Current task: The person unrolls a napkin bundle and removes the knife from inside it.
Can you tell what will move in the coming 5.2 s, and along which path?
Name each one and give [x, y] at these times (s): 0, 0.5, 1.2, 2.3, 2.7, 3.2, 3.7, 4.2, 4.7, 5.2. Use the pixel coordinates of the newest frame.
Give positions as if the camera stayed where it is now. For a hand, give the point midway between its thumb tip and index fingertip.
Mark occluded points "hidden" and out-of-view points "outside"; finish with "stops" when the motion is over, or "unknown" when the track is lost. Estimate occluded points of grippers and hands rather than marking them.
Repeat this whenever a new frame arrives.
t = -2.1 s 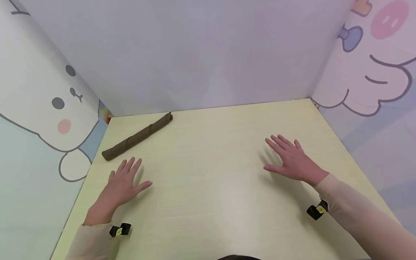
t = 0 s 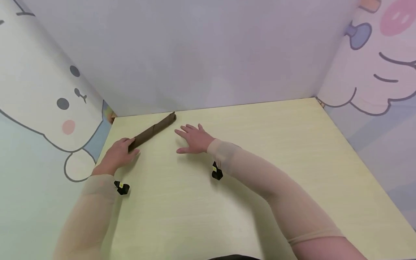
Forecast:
rolled brown napkin bundle: [144, 136] [149, 138] [158, 141] [170, 146] [172, 146] [171, 147] [169, 148] [171, 148] [172, 148] [175, 148]
left hand: [132, 145] [138, 148] [147, 152] [163, 157] [166, 158] [163, 158] [153, 163] [154, 164] [156, 165] [160, 167]

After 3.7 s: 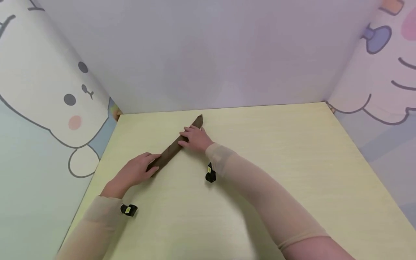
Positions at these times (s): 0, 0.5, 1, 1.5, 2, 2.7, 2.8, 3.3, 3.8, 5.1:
rolled brown napkin bundle: [174, 149] [175, 148] [176, 148] [179, 149] [182, 150] [190, 151] [191, 151] [198, 152] [199, 152] [202, 152]
left hand: [157, 163] [158, 164] [159, 165] [163, 167] [169, 171] [178, 174] [180, 174] [189, 176] [193, 177] [196, 180]

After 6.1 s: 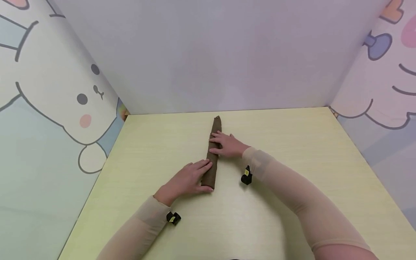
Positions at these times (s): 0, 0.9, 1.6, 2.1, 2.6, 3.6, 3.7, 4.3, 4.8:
rolled brown napkin bundle: [213, 152] [221, 150] [229, 149] stops
left hand: [211, 178] [224, 178] [233, 177] [237, 177] [233, 164] stops
right hand: [209, 146] [217, 146] [225, 145] [229, 145] [237, 145] [242, 162] [242, 163] [239, 167] [238, 168]

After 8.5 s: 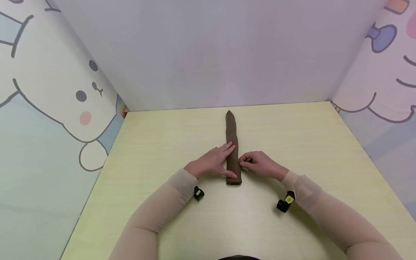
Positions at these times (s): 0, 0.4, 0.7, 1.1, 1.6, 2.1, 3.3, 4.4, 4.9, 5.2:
right hand: [241, 166] [242, 163] [243, 162] [244, 157] [245, 166] [250, 171] [242, 168] [234, 165] [234, 158] [233, 160]

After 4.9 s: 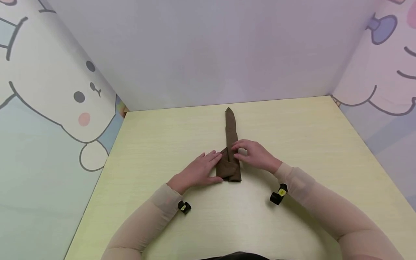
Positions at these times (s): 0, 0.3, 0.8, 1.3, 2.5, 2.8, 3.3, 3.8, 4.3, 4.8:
rolled brown napkin bundle: [232, 144] [232, 145] [232, 145] [232, 146] [232, 146] [232, 146] [231, 146] [232, 146] [225, 146] [220, 147]

